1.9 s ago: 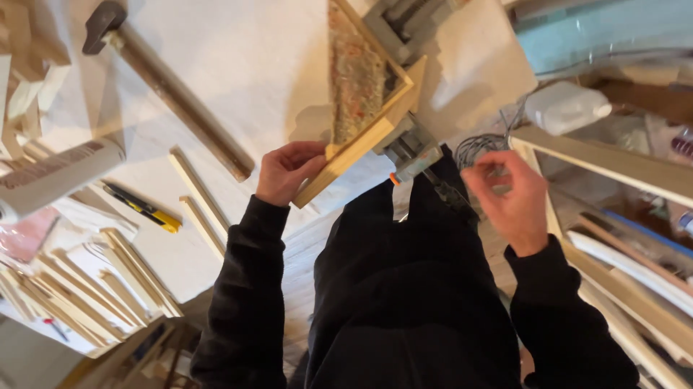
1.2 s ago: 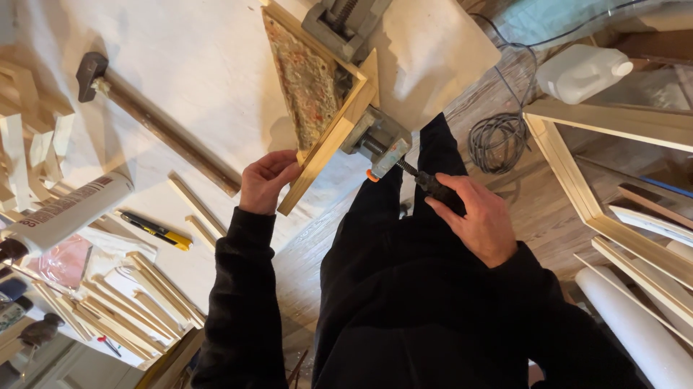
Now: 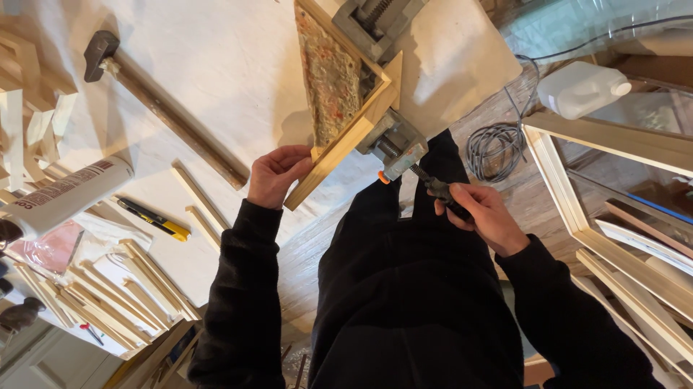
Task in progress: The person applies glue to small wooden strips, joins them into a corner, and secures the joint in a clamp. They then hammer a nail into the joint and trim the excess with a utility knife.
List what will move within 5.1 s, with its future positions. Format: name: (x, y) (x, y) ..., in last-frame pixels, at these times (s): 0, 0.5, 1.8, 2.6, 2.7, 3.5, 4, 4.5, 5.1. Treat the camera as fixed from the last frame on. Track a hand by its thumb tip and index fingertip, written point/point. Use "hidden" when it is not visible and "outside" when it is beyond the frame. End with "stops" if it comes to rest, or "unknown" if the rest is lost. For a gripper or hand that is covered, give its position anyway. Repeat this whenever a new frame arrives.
L-shaped corner of pale wooden strips: (341, 138) (341, 140) (332, 169) stops
metal corner clamp with black screw handles: (393, 140) (388, 145) (412, 119) (427, 103) (427, 99) (344, 174) stops
small grey strip of V-nails: hidden hidden (291, 220) (291, 220) (291, 220) (288, 222) (323, 270) (323, 274) (324, 278)
left hand: (307, 162)/(309, 150) (307, 163)/(308, 150) (448, 203)/(438, 192) (467, 177)/(474, 190) (465, 176)/(471, 185) (309, 208)/(295, 200) (348, 239)/(341, 225) (349, 239)/(348, 225) (356, 238)/(358, 227)
right hand: (454, 187)/(437, 203) (444, 192)/(428, 196) (409, 108)/(440, 111) outside outside (389, 194)/(378, 185) (333, 255)/(318, 258) (338, 252)/(325, 256) (348, 246)/(335, 246)

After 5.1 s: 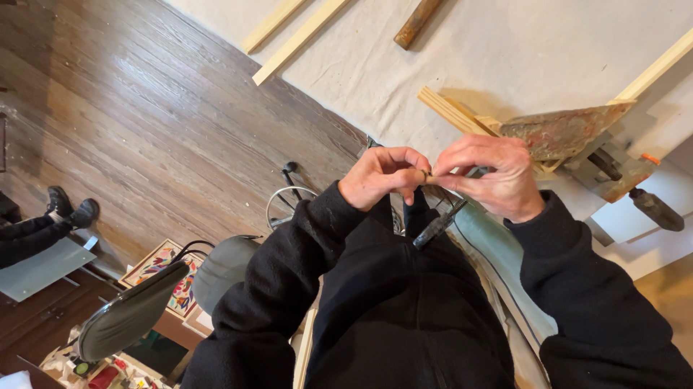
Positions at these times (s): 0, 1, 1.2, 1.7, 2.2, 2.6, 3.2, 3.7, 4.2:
small grey strip of V-nails: (426, 174) (349, 68) stops
single tiny metal V-nail: hidden (437, 155) (433, 160) (419, 174) (409, 184) (409, 183) (405, 199) (412, 194) (405, 203)
left hand: (416, 176)/(425, 173) (415, 160)/(421, 145) (423, 165)/(425, 157) (417, 181)/(410, 172) (367, 189)/(362, 189) (396, 196)/(394, 186) (395, 199)/(388, 194) (381, 191)/(361, 203) (392, 205)/(393, 195)
right hand: (435, 179)/(438, 167) (449, 154)/(461, 171) (446, 155)/(456, 173) (428, 172)/(428, 181) (420, 181)/(416, 185) (419, 188)/(421, 186) (408, 202)/(419, 196) (421, 191)/(416, 194) (419, 194)/(413, 203)

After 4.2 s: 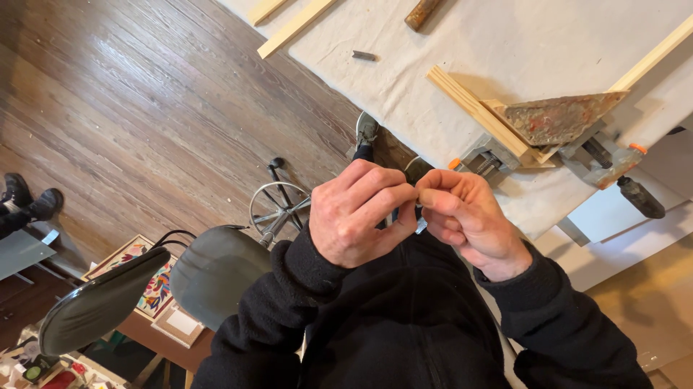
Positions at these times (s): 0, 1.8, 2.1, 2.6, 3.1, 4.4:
wooden-handled hammer: (422, 12) hidden outside (562, 138) (537, 132) (537, 134)
single tiny metal V-nail: (418, 199) (388, 214) (403, 212) (473, 186) (534, 163) (529, 165)
left hand: (408, 200)/(413, 189) (386, 216)/(385, 210) (403, 216)/(402, 209) (513, 181)/(527, 173) (517, 172)/(532, 161) (513, 179)/(523, 165)

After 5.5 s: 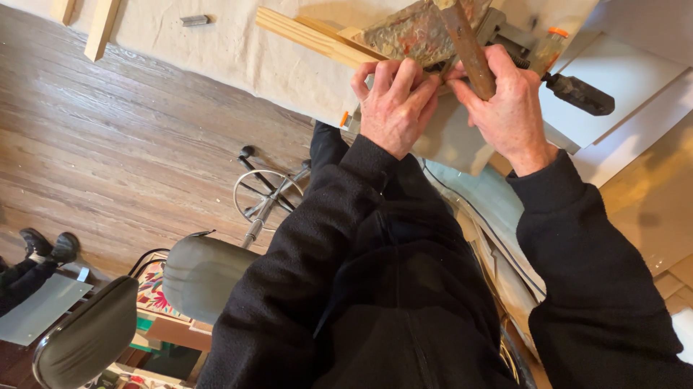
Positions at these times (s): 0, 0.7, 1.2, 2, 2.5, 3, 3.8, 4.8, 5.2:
wooden-handled hammer: (463, 39) (463, 40) (478, 53) (467, 146) (467, 144) (495, 165) (479, 143) (463, 128) (472, 119)
rusty triangular metal plate: (416, 35) (416, 35) (416, 35) (416, 35) (416, 35) (421, 31) (394, 31) (357, 48) (350, 49)
left hand: (435, 96)/(434, 78) (432, 95)/(432, 81) (434, 93)/(434, 79) (431, 97)/(428, 84) (430, 93)/(428, 83) (423, 85)/(433, 14) (416, 80)/outside stops
right hand: (450, 81)/(466, 68) (450, 80)/(466, 69) (462, 95)/(477, 74) (467, 184)/(484, 145) (470, 183)/(486, 144) (491, 205)/(507, 172) (477, 198)/(482, 176) (468, 186)/(478, 166) (467, 180)/(477, 164)

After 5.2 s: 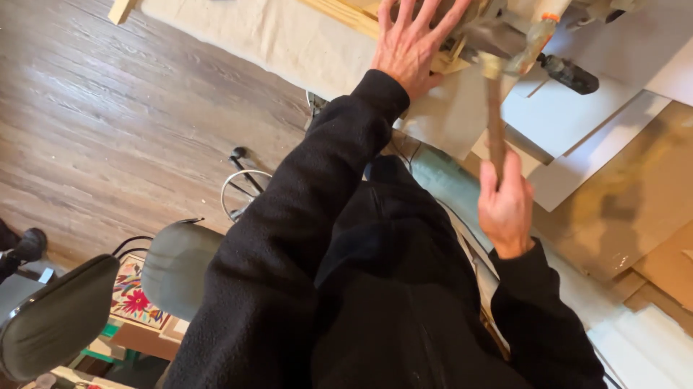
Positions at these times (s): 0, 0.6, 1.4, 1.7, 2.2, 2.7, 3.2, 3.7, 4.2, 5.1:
wooden-handled hammer: (495, 108) (486, 114) outside outside outside stops
rusty triangular metal plate: (439, 11) (442, 9) (460, 46) stops
metal corner clamp with black screw handles: (493, 30) (493, 30) (493, 30) (493, 30) (493, 30) (454, 93) (450, 100) (441, 108) (440, 103) (437, 100)
left hand: (438, 78)/outside (438, 81)/outside (419, 107)/(431, 80) (413, 132)/(421, 109) (366, 216)/(355, 211) (394, 168)/(384, 171) (392, 171)/(377, 189) (385, 189)/(375, 184) (367, 187)/(374, 185) (376, 196)/(363, 190)
right hand: (484, 166)/(493, 152) (482, 166)/(489, 154) (448, 61)/(460, 13) outside (257, 98)/(264, 45) (543, 119)/(564, 110) (542, 116)/(559, 118) (570, 112)/(561, 126) (585, 110)/(580, 117) (591, 102)/(569, 120)

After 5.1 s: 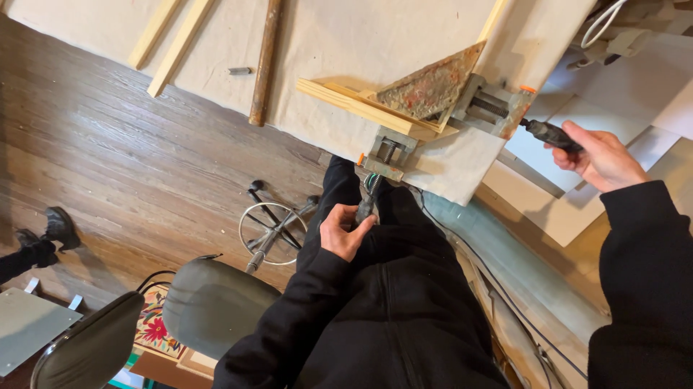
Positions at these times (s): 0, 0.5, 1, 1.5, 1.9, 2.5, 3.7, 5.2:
rusty triangular metal plate: (433, 89) (433, 89) (433, 89) (422, 77) (431, 66) (396, 24) stops
L-shaped corner of pale wooden strips: (370, 106) (370, 106) (370, 106) (370, 106) (370, 106) (405, 116) (252, 86) (221, 90)
left hand: (372, 219)/(361, 213) (351, 205)/(373, 218) (389, 153)/(357, 116) (403, 118)/(394, 59) (412, 103)/(401, 40) (383, 105)/(373, 56) (212, 145)/(179, 104) (171, 135)/(121, 76)
right hand: (571, 127)/(554, 144) (550, 148)/(567, 147) (533, 149)/(555, 145) (499, 136)/(516, 131) (485, 68)/(496, 60) (481, 60)/(503, 49) (305, 122)/(315, 105) (211, 163)/(148, 7)

